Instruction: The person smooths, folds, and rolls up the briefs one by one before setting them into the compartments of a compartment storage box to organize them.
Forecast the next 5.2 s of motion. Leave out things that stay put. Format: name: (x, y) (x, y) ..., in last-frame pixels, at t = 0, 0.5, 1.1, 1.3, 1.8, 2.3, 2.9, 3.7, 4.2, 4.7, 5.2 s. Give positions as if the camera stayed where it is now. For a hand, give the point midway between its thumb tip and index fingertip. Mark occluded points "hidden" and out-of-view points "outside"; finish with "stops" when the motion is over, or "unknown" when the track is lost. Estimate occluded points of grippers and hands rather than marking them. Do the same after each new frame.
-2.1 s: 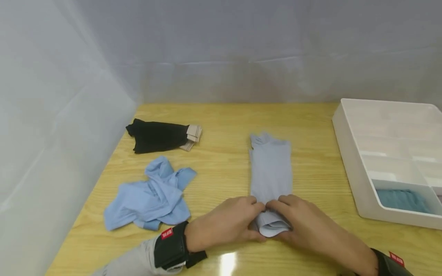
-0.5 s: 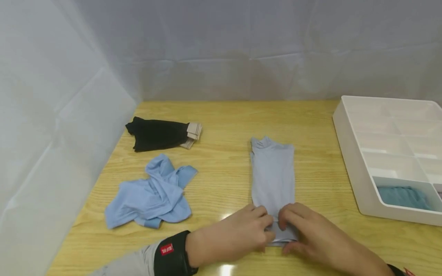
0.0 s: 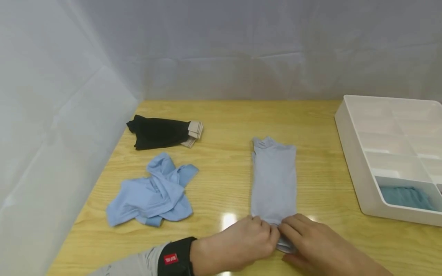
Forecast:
lavender-grey boxer briefs: (275, 191) (274, 187) (273, 192) (273, 191) (271, 191) (272, 190) (281, 193) (274, 194) (272, 193) (279, 192) (277, 201)
left hand: (259, 234) (262, 226) (265, 226) (266, 222) (259, 231) (254, 224) (252, 225) (258, 209) (252, 217) (253, 209) (252, 207)
right hand: (270, 239) (271, 230) (273, 224) (275, 223) (276, 228) (274, 226) (273, 229) (275, 213) (272, 220) (272, 221) (276, 211)

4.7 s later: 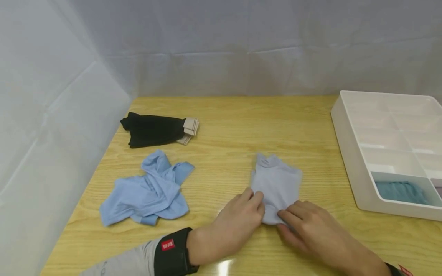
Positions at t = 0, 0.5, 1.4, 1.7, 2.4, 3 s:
lavender-grey boxer briefs: (276, 189) (273, 198) (273, 195) (274, 197) (267, 209) hidden
left hand: (250, 207) (249, 204) (255, 206) (257, 206) (252, 197) unknown
right hand: (269, 218) (273, 208) (270, 208) (272, 205) (267, 207) unknown

